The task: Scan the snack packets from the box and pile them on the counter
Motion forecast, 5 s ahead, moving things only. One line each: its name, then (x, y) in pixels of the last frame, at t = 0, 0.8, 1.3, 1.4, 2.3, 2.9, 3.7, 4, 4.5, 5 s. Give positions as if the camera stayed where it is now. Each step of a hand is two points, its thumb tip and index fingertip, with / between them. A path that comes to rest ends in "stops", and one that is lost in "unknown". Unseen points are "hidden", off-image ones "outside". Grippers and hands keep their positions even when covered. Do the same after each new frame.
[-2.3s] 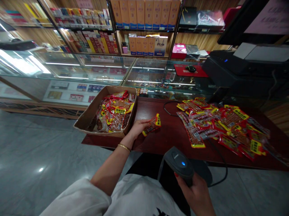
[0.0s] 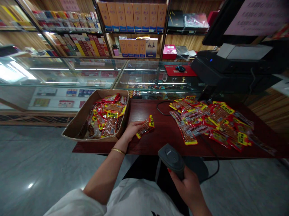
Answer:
dark gray barcode scanner: (172, 160) (186, 163) (179, 159) (175, 159) (180, 160) (171, 162) (179, 159) (184, 160) (177, 158) (175, 160)
yellow-edged snack packet: (110, 123) (110, 123) (110, 123) (109, 124) (145, 124) (153, 132) (171, 114) (193, 103) hidden hidden
right hand: (171, 170)/(170, 162) (186, 172)/(184, 165) (175, 169)/(176, 166) (173, 170)/(173, 165) (176, 169)/(176, 165) (170, 172)/(169, 167) (179, 168)/(176, 162) (183, 167)/(181, 162) (174, 169)/(175, 165) (172, 170)/(174, 167)

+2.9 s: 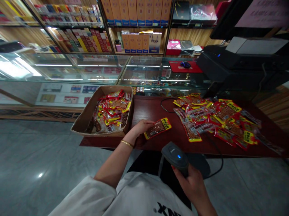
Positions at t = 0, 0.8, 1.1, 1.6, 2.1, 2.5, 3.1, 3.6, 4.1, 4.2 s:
dark gray barcode scanner: (175, 157) (184, 154) (188, 156) (180, 154) (179, 156) (181, 154) (182, 155) (181, 155) (181, 156) (183, 156)
yellow-edged snack packet: (158, 128) (176, 110) (199, 99) hidden hidden hidden hidden hidden hidden hidden
yellow-edged snack packet: (119, 104) (119, 104) (119, 104) (119, 104) (120, 106) (141, 113) (147, 127) (149, 130) (149, 131) (152, 130)
left hand: (156, 126)/(157, 126) (174, 111)/(175, 110) (196, 102)/(196, 101) (118, 112)/(119, 106) (116, 111)/(119, 106) (140, 115)/(136, 105) (150, 127)/(152, 123) (148, 127)/(156, 128) stops
right hand: (175, 167)/(173, 162) (183, 163)/(180, 158) (187, 163)/(185, 158) (178, 164)/(178, 161) (176, 165)/(177, 162) (178, 163)/(178, 158) stops

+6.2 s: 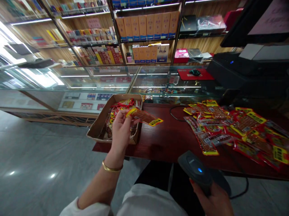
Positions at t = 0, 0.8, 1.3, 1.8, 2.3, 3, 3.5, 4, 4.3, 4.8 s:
dark gray barcode scanner: (195, 170) (194, 169) (191, 169) (190, 168) (204, 170) (196, 167) (192, 169) (195, 170) (196, 168) (189, 170)
yellow-edged snack packet: (145, 116) (159, 129) (161, 130) (163, 130) (211, 119) (240, 115) stops
narrow clear snack packet: hidden hidden hidden hidden hidden (138, 106) (138, 106) (131, 108) (163, 129) (166, 135)
left hand: (132, 116)/(132, 115) (155, 131)/(157, 127) (154, 128)/(155, 126) (154, 128)/(155, 127) (203, 117)/(206, 115) (141, 119)/(144, 114) (130, 126)/(137, 125) (128, 117)/(128, 117) (161, 130)/(162, 129) (166, 134)/(167, 135)
right hand: (192, 181)/(192, 174) (192, 181)/(191, 174) (189, 179)/(188, 180) (187, 177)/(185, 176) (202, 180)/(198, 173) (195, 179)/(194, 176) (190, 180)/(189, 176) (192, 180)/(192, 178) (193, 178)/(191, 175) (189, 181)/(185, 174)

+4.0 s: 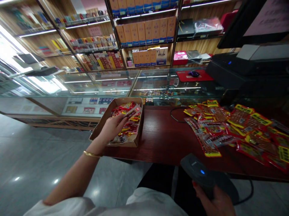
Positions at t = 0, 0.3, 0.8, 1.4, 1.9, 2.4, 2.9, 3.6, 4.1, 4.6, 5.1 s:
dark gray barcode scanner: (198, 172) (198, 170) (191, 173) (192, 170) (208, 175) (208, 174) (195, 167) (197, 171) (200, 172) (206, 175) (197, 173)
narrow clear snack packet: (132, 112) (164, 131) (167, 137) (166, 136) (221, 123) hidden hidden hidden hidden hidden hidden
narrow clear snack packet: hidden hidden hidden hidden hidden hidden hidden (131, 121) (128, 121) (165, 138) (165, 142)
left hand: (128, 120)/(129, 120) (162, 132)/(163, 131) (167, 136)/(168, 137) (168, 135)/(168, 133) (229, 121)/(232, 118) (233, 119)/(234, 115) (126, 127)/(127, 118) (126, 123)/(128, 120) (117, 117)/(117, 118) (165, 144)/(165, 141) (162, 142)/(164, 138)
right hand: (195, 183)/(195, 180) (196, 181)/(194, 178) (191, 184)/(188, 176) (193, 181)/(189, 173) (209, 187)/(204, 178) (209, 186)/(204, 177) (194, 179)/(193, 174) (195, 183)/(194, 177) (196, 183)/(197, 180) (202, 185)/(201, 184) (196, 184)/(194, 180)

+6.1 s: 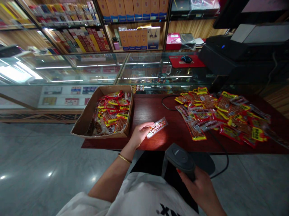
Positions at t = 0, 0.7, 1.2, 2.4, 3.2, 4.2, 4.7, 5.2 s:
dark gray barcode scanner: (180, 159) (177, 157) (191, 162) (185, 158) (193, 159) (190, 158) (187, 152) (182, 147)
narrow clear snack packet: (157, 127) (157, 128) (196, 128) (229, 140) stops
yellow-edged snack packet: hidden hidden hidden (120, 119) (159, 134) stops
left hand: (153, 128)/(154, 124) (154, 128)/(154, 124) (188, 130)/(190, 125) (118, 114)/(121, 115) (153, 130)/(147, 134) (154, 140)/(156, 128) (156, 138)/(156, 122) (157, 137)/(158, 123)
right hand: (179, 169)/(177, 165) (179, 168)/(175, 159) (192, 173)/(187, 166) (182, 171)/(183, 171) (189, 170)/(188, 168) (188, 168)/(186, 166) (184, 162)/(183, 158) (181, 156)/(180, 152)

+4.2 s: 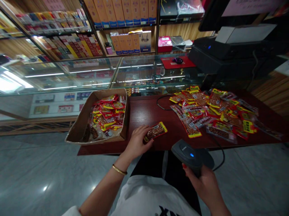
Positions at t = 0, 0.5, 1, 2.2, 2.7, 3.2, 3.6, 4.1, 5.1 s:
dark gray barcode scanner: (186, 155) (183, 150) (179, 145) (185, 153) (199, 157) (211, 160) (189, 153) (184, 156) (190, 156)
yellow-edged snack packet: (155, 132) (157, 131) (156, 132) (155, 131) (191, 124) (219, 126) stops
left hand: (151, 141)/(152, 129) (153, 139)/(152, 123) (154, 137)/(154, 124) (150, 135)/(150, 118) (183, 129)/(186, 116) (200, 119)/(204, 114) (114, 115)/(115, 106) unknown
right hand: (186, 165)/(184, 164) (182, 160)/(180, 156) (178, 154)/(177, 151) (184, 162)/(183, 162) (196, 165)/(193, 163) (205, 168)/(202, 172) (186, 164)/(184, 164) (180, 167)/(180, 165) (186, 166)/(185, 164)

